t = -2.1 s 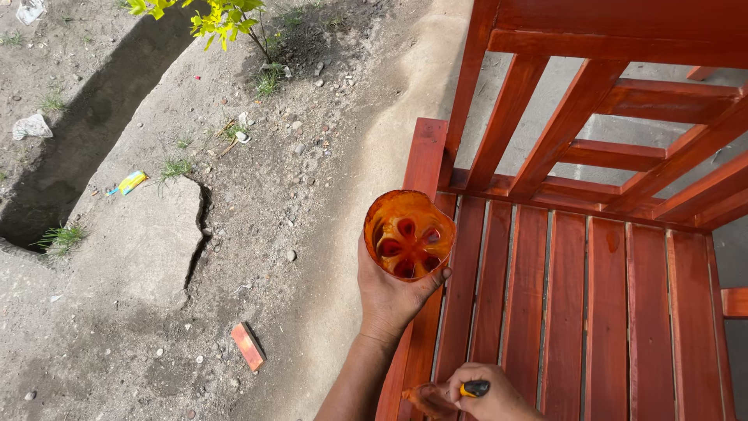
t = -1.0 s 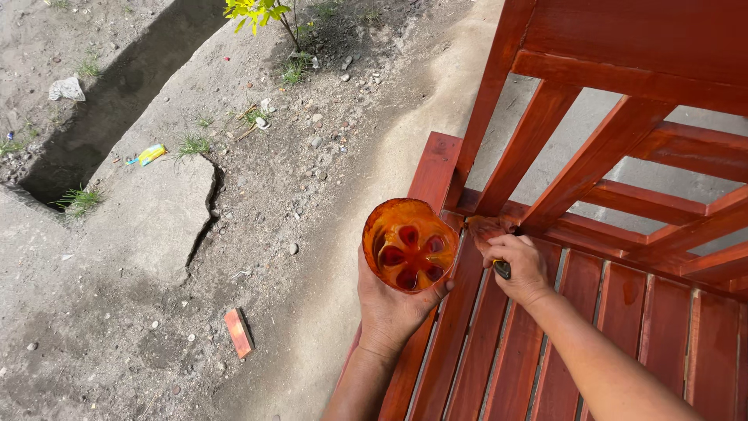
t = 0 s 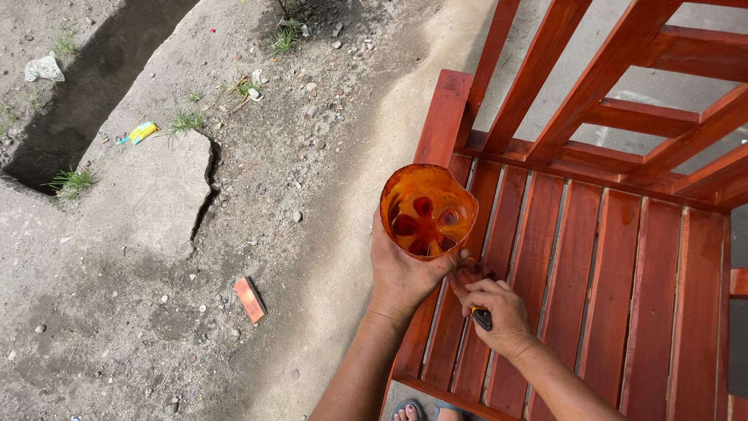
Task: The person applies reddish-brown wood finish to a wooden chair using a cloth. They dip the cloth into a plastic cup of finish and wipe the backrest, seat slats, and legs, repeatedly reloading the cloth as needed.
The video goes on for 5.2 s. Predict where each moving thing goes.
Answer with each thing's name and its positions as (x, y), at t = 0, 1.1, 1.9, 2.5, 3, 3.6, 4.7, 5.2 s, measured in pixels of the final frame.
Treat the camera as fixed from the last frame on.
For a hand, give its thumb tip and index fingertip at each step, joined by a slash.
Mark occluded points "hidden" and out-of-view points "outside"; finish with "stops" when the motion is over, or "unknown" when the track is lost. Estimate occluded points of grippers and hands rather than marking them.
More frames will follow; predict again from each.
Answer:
orange-stained plastic cup: (428, 212) (450, 214) (431, 193) (474, 216) (489, 233) (483, 218) (498, 207) (534, 233)
paintbrush with black and yellow handle: (470, 292) (501, 329) (537, 184) (508, 298) (482, 418) (548, 281) (551, 250) (526, 381)
left hand: (468, 253)/(410, 198) (490, 257)/(435, 199) (403, 195)/(418, 182) (514, 256)/(453, 197) (534, 278)/(470, 213) (524, 255)/(464, 200) (544, 244)/(483, 192) (572, 278)/(511, 211)
right hand: (475, 311)/(468, 316) (509, 336)/(513, 338) (540, 195)/(538, 192) (508, 316)/(505, 316) outside (556, 291)/(553, 290) (556, 266)/(551, 267) (524, 403)/(530, 411)

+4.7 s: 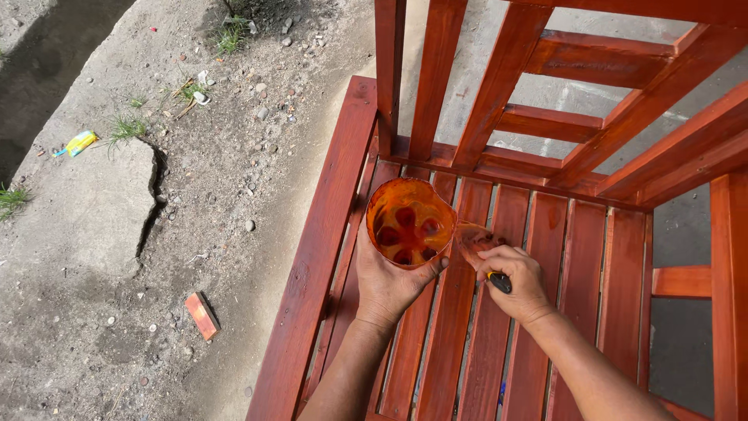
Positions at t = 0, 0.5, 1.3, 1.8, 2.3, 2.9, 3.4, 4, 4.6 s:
orange-stained plastic cup: (410, 223) (447, 251) (433, 235) (422, 218) (470, 232) (470, 258) (454, 256) (448, 229) (469, 221)
paintbrush with black and yellow handle: (485, 257) (461, 395) (512, 343) (540, 200) (516, 285) (493, 417) outside (557, 272) (563, 239)
left hand: (456, 262)/(396, 208) (484, 297)/(424, 227) (470, 275)/(412, 216) (461, 253)/(402, 201) (506, 274)/(444, 208) (499, 307)/(442, 232) (485, 299)/(426, 229) (484, 266)/(425, 208) (502, 261)/(442, 201)
right hand: (491, 274)/(485, 275) (458, 418)/outside (521, 352)/(521, 353) (542, 208)/(541, 210) (517, 306)/(510, 308) outside outside (563, 274)/(563, 270) (568, 258)/(567, 254)

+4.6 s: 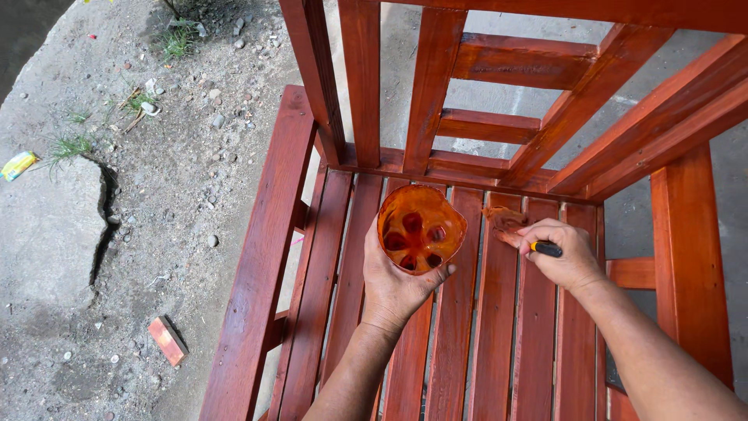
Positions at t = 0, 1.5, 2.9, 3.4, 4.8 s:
orange-stained plastic cup: (421, 229) (428, 250) (419, 230) stops
paintbrush with black and yellow handle: (521, 235) (540, 222) (547, 203) (541, 213) (516, 243)
left hand: (455, 268)/(392, 209) (462, 295)/(403, 230) (458, 270)/(396, 209) (458, 269)/(394, 211) (462, 274)/(398, 212)
right hand: (527, 253)/(526, 250) (541, 234)/(541, 234) (540, 209)/(549, 208) (541, 213)/(544, 211) (521, 263)/(518, 259)

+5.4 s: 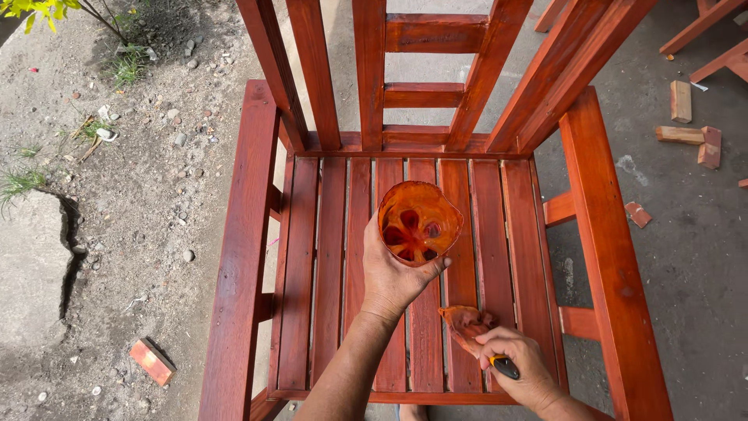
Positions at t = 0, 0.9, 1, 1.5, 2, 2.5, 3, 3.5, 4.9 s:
orange-stained plastic cup: (418, 223) (427, 284) (428, 287) (425, 270) (424, 264) (406, 248) (417, 238) (444, 251) (420, 242)
paintbrush with black and yellow handle: (480, 340) (446, 309) (436, 311) (466, 297) (542, 289) (504, 237) (503, 205) (508, 324) (524, 235)
left hand: (451, 261)/(392, 205) (437, 315)/(404, 248) (436, 321)/(405, 250) (437, 315)/(403, 243) (436, 303)/(402, 238) (423, 283)/(383, 225) (435, 276)/(395, 218) (458, 296)/(423, 226) (437, 277)/(400, 219)
right hand: (491, 367)/(489, 363) (462, 322)/(454, 320) (442, 316)/(434, 316) (474, 308)/(473, 313) (540, 303)/(545, 303) (511, 252)/(501, 249) (504, 217)/(503, 215) (519, 344)/(512, 346) (525, 255)/(517, 248)

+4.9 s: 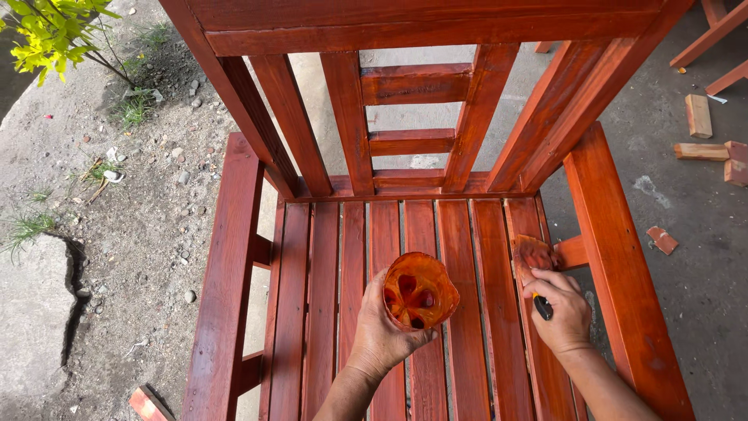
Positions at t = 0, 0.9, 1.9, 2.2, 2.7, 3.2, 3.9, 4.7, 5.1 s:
orange-stained plastic cup: (420, 291) (405, 278) (408, 285) (424, 297) (442, 323) (430, 328) (423, 325) (397, 322) (392, 324)
paintbrush with black and yellow handle: (535, 276) (543, 217) (533, 243) (536, 307) outside outside (567, 390) (601, 417) (577, 398)
left hand: (439, 332)/(397, 266) (428, 317)/(381, 255) (433, 327)/(383, 260) (447, 343)/(402, 267) (459, 381)/(420, 290) (448, 381)/(409, 293) (443, 380)/(404, 293) (421, 381)/(377, 294) (412, 376)/(370, 294)
right hand: (539, 298)/(529, 291) (539, 229)/(527, 228) (528, 240)/(533, 238) (533, 318)/(536, 314) outside outside (562, 401)/(564, 411) outside (563, 415)/(553, 410)

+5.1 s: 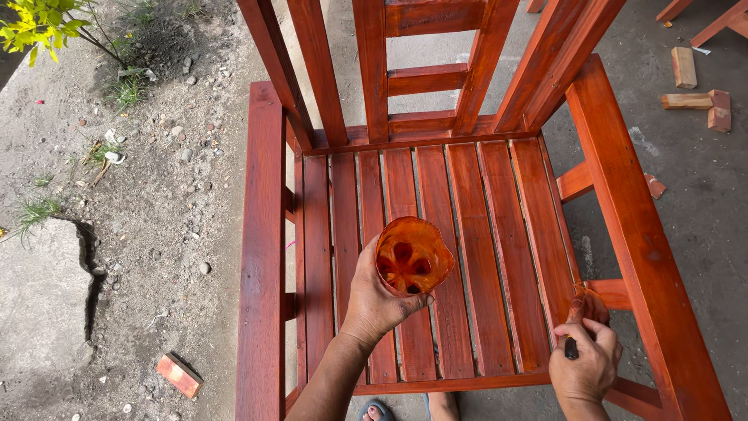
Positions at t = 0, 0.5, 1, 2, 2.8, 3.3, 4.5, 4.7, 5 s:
orange-stained plastic cup: (414, 256) (414, 261) (415, 259) (412, 236) (415, 230) (409, 226) (505, 220) (514, 224) (489, 220)
paintbrush with black and yellow handle: (579, 319) (573, 296) (570, 295) (551, 189) (551, 189) (537, 182) (620, 376) (624, 413) (586, 394)
left hand: (435, 299)/(391, 232) (436, 305)/(393, 237) (439, 302)/(392, 236) (437, 273)/(387, 215) (440, 267)/(389, 212) (436, 262)/(384, 206) (529, 280)/(481, 190) (538, 287)/(487, 194) (510, 282)/(458, 190)
right hand: (567, 335)/(558, 332) (554, 306)/(549, 306) (554, 315)/(546, 311) (534, 212)/(534, 207) (536, 212)/(535, 204) (528, 202)/(518, 201) (607, 409)/(602, 407) outside (589, 420)/(582, 419)

